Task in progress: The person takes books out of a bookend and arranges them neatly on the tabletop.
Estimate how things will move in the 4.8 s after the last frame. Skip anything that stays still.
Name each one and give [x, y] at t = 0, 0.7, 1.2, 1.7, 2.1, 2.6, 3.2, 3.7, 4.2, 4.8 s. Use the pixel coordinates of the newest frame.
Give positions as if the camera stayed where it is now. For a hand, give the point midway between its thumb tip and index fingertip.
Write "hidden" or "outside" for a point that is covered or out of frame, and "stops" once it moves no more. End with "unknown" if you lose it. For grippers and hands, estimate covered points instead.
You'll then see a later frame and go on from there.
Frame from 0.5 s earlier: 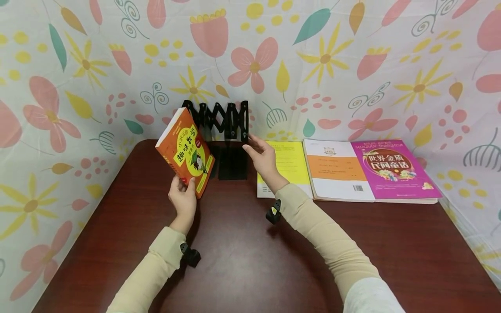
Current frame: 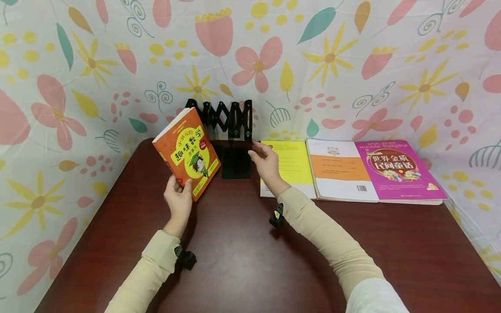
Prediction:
orange book with cartoon graduate cover: [188, 155] [181, 149] [185, 146] [193, 148] [203, 153] [213, 159] [233, 161] [266, 169] [285, 189] [286, 220]
left hand: [196, 178] [189, 172] [188, 174] [193, 176] [199, 183] [206, 187] [223, 183] [249, 183] [263, 193] [263, 213]
right hand: [259, 146] [259, 145] [255, 140] [250, 141] [247, 146] [253, 158] [274, 164] [304, 172] [320, 190] [321, 218]

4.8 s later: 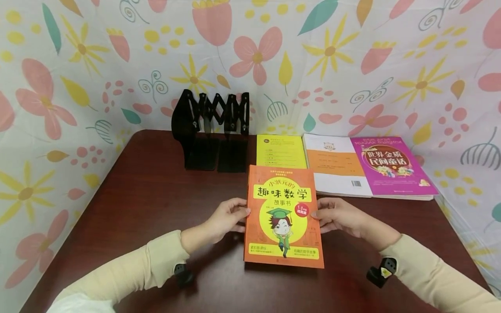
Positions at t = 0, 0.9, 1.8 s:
orange book with cartoon graduate cover: [283, 215] [286, 238] hidden
left hand: [259, 208] [264, 228] unknown
right hand: [318, 213] [317, 236] unknown

